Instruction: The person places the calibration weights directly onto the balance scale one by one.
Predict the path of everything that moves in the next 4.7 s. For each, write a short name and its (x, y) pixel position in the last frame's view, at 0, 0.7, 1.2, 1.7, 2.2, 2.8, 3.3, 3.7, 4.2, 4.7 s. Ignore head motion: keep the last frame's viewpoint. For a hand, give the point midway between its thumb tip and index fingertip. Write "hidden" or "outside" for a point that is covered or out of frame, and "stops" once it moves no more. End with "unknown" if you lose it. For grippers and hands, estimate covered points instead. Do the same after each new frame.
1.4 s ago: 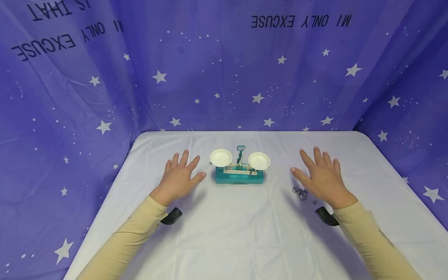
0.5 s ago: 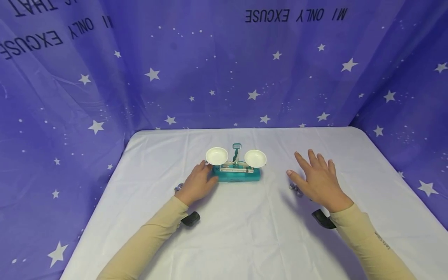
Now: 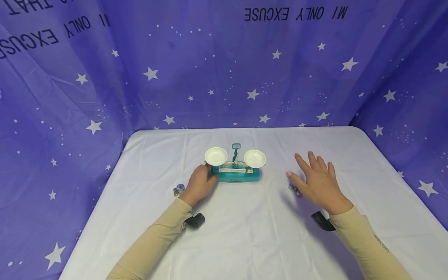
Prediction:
right hand: (292, 165) (292, 165) (296, 165) (305, 162) (313, 165) (310, 174) (304, 180) (304, 186) stops

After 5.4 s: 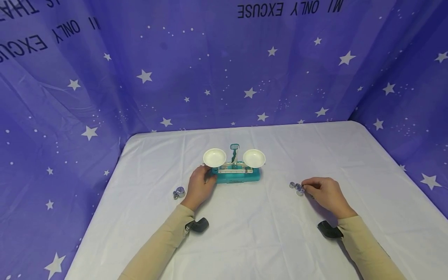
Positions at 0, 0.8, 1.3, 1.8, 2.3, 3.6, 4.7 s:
medium metal calibration weight: (303, 187) (306, 180) (300, 170) (299, 165) (293, 161) (250, 156) (249, 159)
right hand: (304, 187) (307, 178) (303, 169) (300, 163) (294, 158) (249, 155) (248, 156)

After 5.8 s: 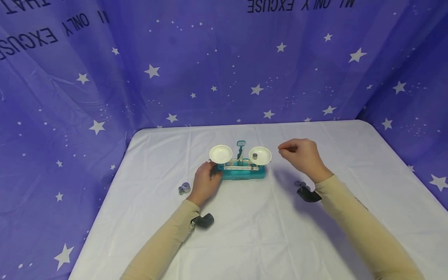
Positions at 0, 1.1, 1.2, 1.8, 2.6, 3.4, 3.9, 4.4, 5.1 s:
large metal calibration weight: (306, 189) (306, 189) (306, 189) (306, 189) (306, 189) (306, 190) (306, 188) (305, 182) (299, 174)
right hand: (280, 150) (314, 181) (313, 183) (309, 186) (307, 189) (307, 189) (309, 186) (309, 180) (300, 171)

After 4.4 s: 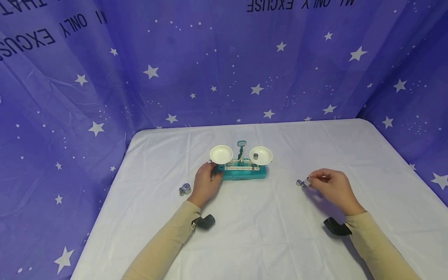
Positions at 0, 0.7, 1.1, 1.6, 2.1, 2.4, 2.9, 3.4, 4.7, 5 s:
large metal calibration weight: (307, 182) (300, 174) (295, 170) (287, 164) (276, 156) (267, 152) (262, 150) (260, 150) (257, 152) (257, 152)
right hand: (310, 180) (301, 171) (296, 167) (288, 161) (274, 152) (267, 148) (260, 146) (258, 147) (255, 150) (254, 151)

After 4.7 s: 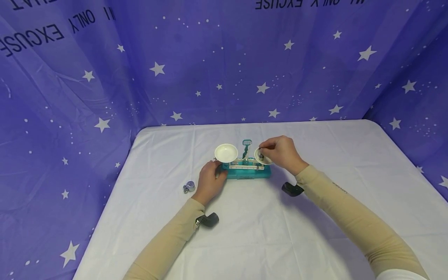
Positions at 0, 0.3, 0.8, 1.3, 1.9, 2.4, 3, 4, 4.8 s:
tiny metal calibration weight: (325, 195) (325, 195) (325, 195) (325, 195) (325, 195) (325, 195) (325, 195) (324, 194) (319, 186)
right hand: (260, 149) (259, 150) (259, 150) (264, 148) (293, 151) (325, 167) (335, 192) (325, 195) (322, 188)

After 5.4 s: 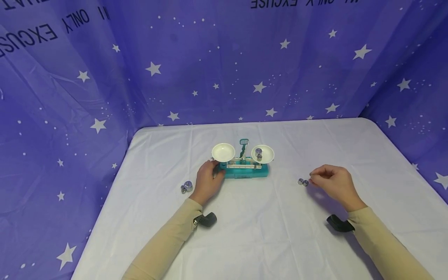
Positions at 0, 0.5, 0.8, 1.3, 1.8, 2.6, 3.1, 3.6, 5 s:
tiny metal calibration weight: (310, 177) (304, 171) (299, 167) (289, 162) (279, 155) (264, 148) (261, 146) (259, 148) hidden
right hand: (312, 177) (304, 171) (300, 168) (290, 161) (279, 155) (264, 148) (262, 145) (260, 147) (285, 145)

